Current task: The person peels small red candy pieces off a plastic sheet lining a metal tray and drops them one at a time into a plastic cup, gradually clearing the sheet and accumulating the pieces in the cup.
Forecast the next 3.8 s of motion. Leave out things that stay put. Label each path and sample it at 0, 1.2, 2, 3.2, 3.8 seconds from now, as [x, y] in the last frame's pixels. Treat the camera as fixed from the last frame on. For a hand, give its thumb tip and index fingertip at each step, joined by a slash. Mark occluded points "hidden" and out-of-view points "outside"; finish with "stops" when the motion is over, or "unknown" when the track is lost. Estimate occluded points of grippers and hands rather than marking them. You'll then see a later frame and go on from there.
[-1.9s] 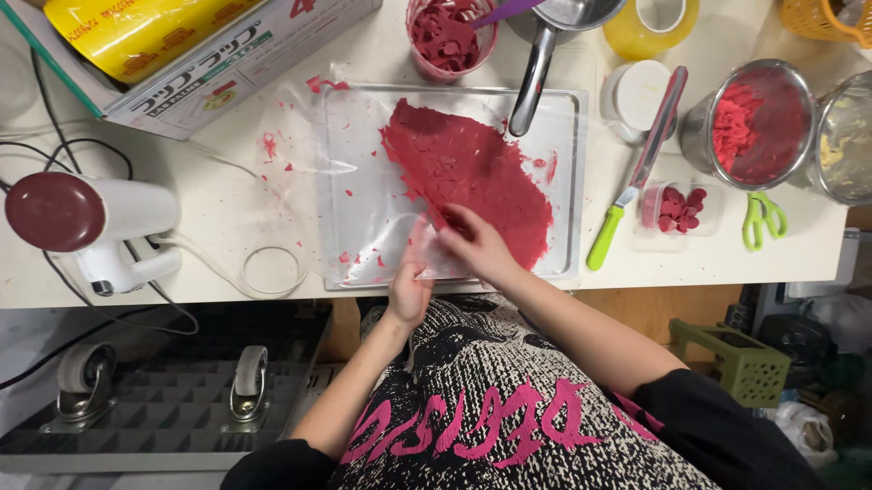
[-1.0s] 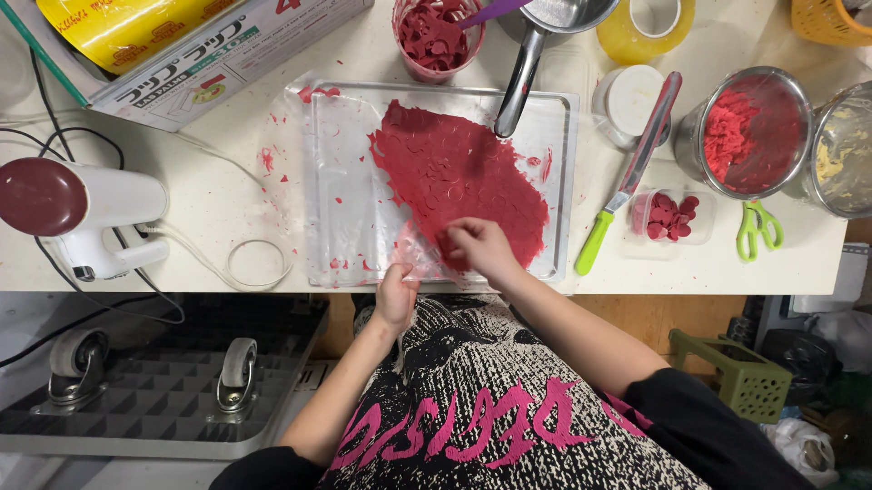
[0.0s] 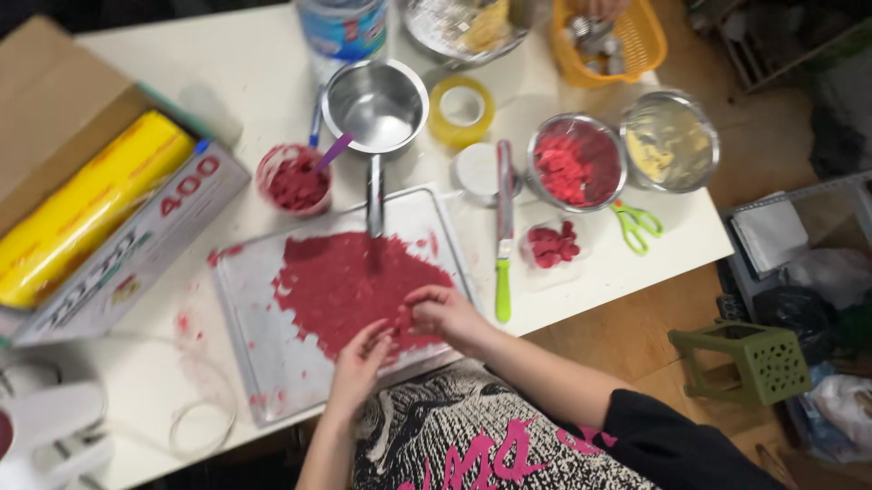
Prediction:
small red candy disc: [403, 313] [525, 301] [503, 271] hidden [549, 235]
left hand: [386, 338]/[387, 320] [521, 310]/[519, 304] [444, 305]/[446, 303] [467, 268]/[468, 267] [398, 328]/[401, 322]
right hand: [416, 310]/[408, 300] [531, 295]/[526, 288] [508, 250]/[500, 256] [456, 295]/[453, 293] [552, 233]/[549, 237]

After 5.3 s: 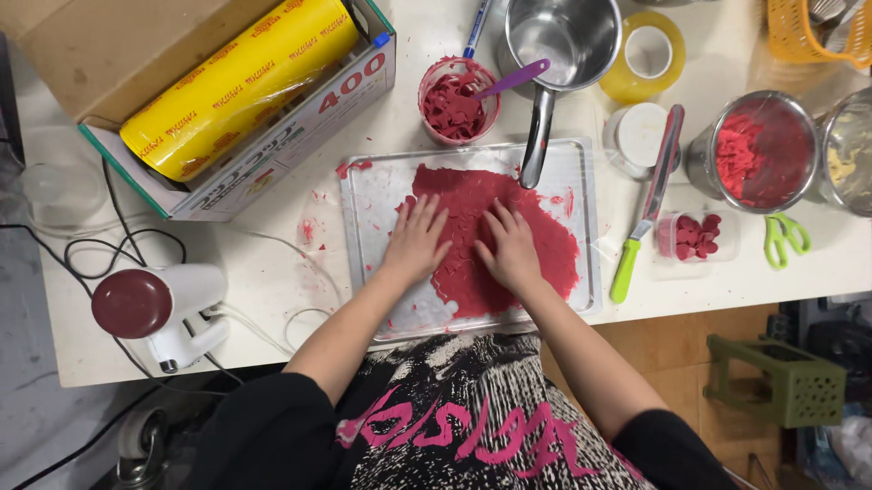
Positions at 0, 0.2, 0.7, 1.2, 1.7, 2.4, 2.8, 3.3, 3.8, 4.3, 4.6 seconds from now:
small red candy disc: hidden hidden hidden hidden [508, 274] [656, 280] [687, 251] hidden hidden hidden hidden
small red candy disc: hidden hidden hidden hidden [488, 278] [617, 292] [643, 287] [668, 290] [670, 256] [612, 245] [497, 115]
left hand: [450, 242]/[444, 207] [448, 255]/[447, 223] [449, 225]/[449, 208] [437, 217]/[434, 208] [470, 288]/[479, 281] [604, 298]/[612, 293] [628, 292]/[643, 287] [672, 294]/[687, 289] [623, 291]/[637, 283] [540, 296]/[544, 288] [417, 296]/[410, 282]
right hand: [479, 243]/[488, 212] [468, 238]/[473, 209] [468, 238]/[469, 220] [460, 243]/[465, 232] [520, 278]/[519, 266] [665, 284]/[663, 279] [689, 252]/[684, 248] [660, 288]/[652, 287] [675, 257]/[670, 255] [623, 242]/[619, 243] [513, 113]/[507, 115]

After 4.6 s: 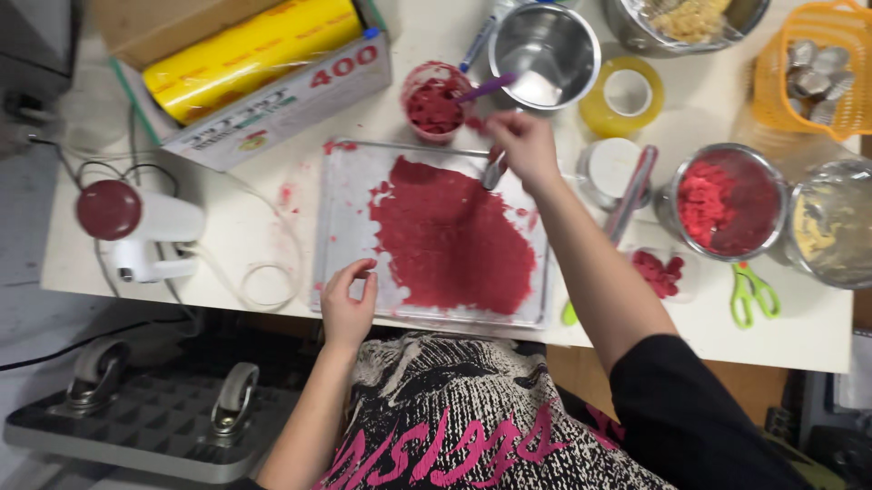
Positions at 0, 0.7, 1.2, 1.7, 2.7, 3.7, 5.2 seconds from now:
clear plastic sheet with red candy layer: [429, 235] [429, 235] [434, 236] [437, 232] [454, 236] [430, 238] [428, 227]
bunch of red candy pieces: hidden hidden hidden hidden hidden [438, 247] [476, 230]
left hand: [373, 275]/[369, 260] [342, 204]/[299, 166] [353, 201]/[352, 200] [378, 206]/[382, 207] [398, 190]/[403, 191] [291, 200]/[323, 205] [416, 210]/[447, 210]
right hand: [490, 124]/[486, 126] [475, 276]/[471, 270] [446, 251]/[446, 242] [462, 213]/[440, 218] [455, 235]/[443, 235] [459, 224]/[444, 230] [514, 217]/[485, 202]

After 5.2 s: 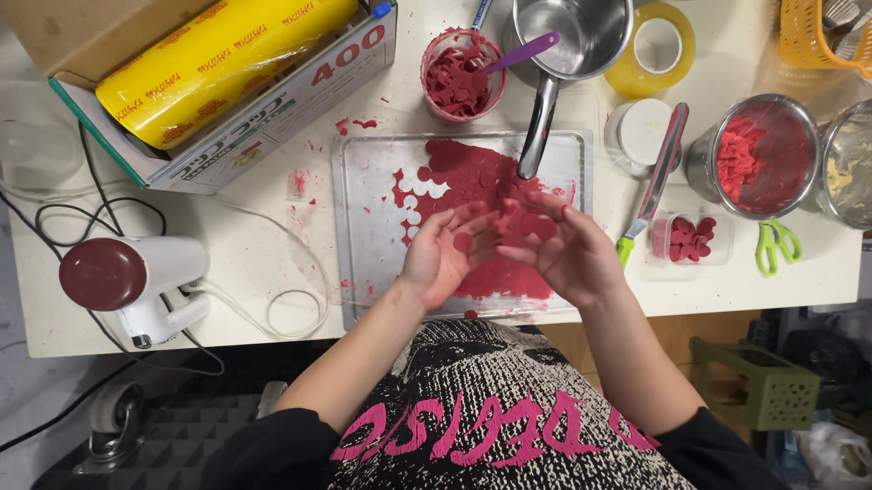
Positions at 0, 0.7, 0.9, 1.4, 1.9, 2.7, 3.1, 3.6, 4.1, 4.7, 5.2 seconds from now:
bunch of red candy pieces: [525, 226] [702, 288] [740, 274] [726, 254] [724, 252] [667, 253] [711, 261] [704, 249] [628, 223] [493, 110] [492, 92]
small red candy disc: [463, 242] [638, 242] [651, 236] [658, 235] hidden hidden hidden hidden hidden hidden hidden
left hand: [449, 208]/[483, 204] [651, 212]/[668, 228] [657, 200]/[674, 215] [666, 215]/[667, 207] [670, 225]/[666, 199] [450, 55]/[450, 32] [661, 205]/[668, 212] [691, 258]/[683, 226] [614, 241]/[598, 199] [462, 107]/[458, 83] [473, 71]/[489, 80]
right hand: [568, 209]/[530, 193] [747, 283]/[708, 262] [790, 269]/[749, 252] [765, 241]/[730, 231] [762, 239]/[728, 228] [699, 245]/[675, 234] [759, 254]/[720, 241] [742, 236]/[709, 228] [666, 201]/[624, 201] [523, 83]/[489, 85] [519, 69]/[502, 65]

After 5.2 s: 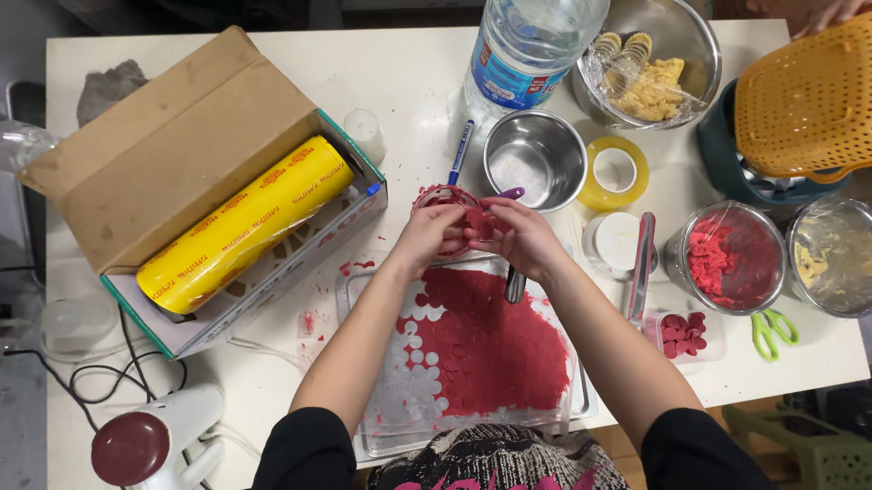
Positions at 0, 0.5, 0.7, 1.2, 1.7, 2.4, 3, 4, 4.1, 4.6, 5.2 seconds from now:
bunch of red candy pieces: [476, 223] [469, 227] [465, 229] [472, 231] [472, 229] [539, 305] [650, 368] [665, 323] [668, 317] [666, 340] [640, 364]
left hand: [457, 208]/[472, 211] [455, 213]/[460, 214] [449, 211]/[456, 215] [457, 223]/[461, 207] [455, 229]/[461, 217] [493, 258]/[484, 239] [621, 361]/[617, 357] [615, 348]/[606, 340] [597, 344]/[586, 330] [419, 215]/[407, 214] [626, 376]/[623, 340]
right hand: [496, 207]/[482, 202] [482, 224]/[477, 211] [481, 226]/[474, 215] [493, 221]/[478, 211] [493, 218]/[477, 211] [558, 293]/[538, 276] [647, 374]/[640, 334] [662, 329]/[657, 301] [663, 324]/[659, 300] [679, 336]/[659, 322] [686, 338]/[626, 328]

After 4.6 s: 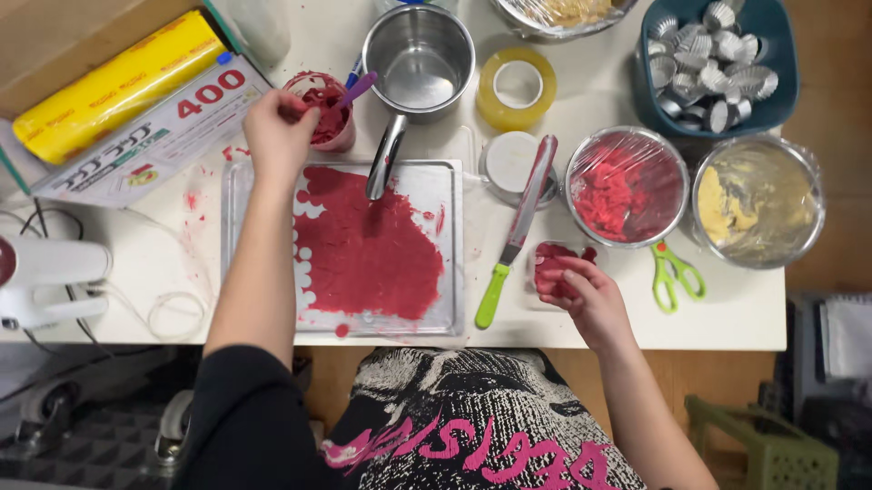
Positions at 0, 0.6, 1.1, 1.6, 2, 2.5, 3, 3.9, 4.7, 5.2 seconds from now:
bunch of red candy pieces: [559, 276] [490, 278] [503, 285] [582, 297] [630, 308] [621, 309] [615, 303] [573, 290] hidden hidden
small red candy disc: hidden [480, 277] [490, 283] [512, 275] [536, 261] [533, 259] hidden hidden hidden hidden
left hand: [315, 115]/[302, 112] [464, 282]/[467, 246] [489, 296]/[498, 257] [507, 283]/[508, 244] [541, 270]/[545, 243] [528, 257]/[532, 248] [569, 278]/[573, 266] [553, 282]/[553, 270] [336, 120]/[336, 106] [333, 128]/[337, 116]
right hand: [569, 271]/[558, 259] [537, 255]/[489, 242] [541, 265]/[502, 250] [627, 271]/[566, 259] [676, 289]/[625, 274] [654, 290]/[612, 277] [654, 283]/[608, 270] [610, 263]/[560, 259] [596, 296]/[567, 277] [479, 296]/[477, 283]

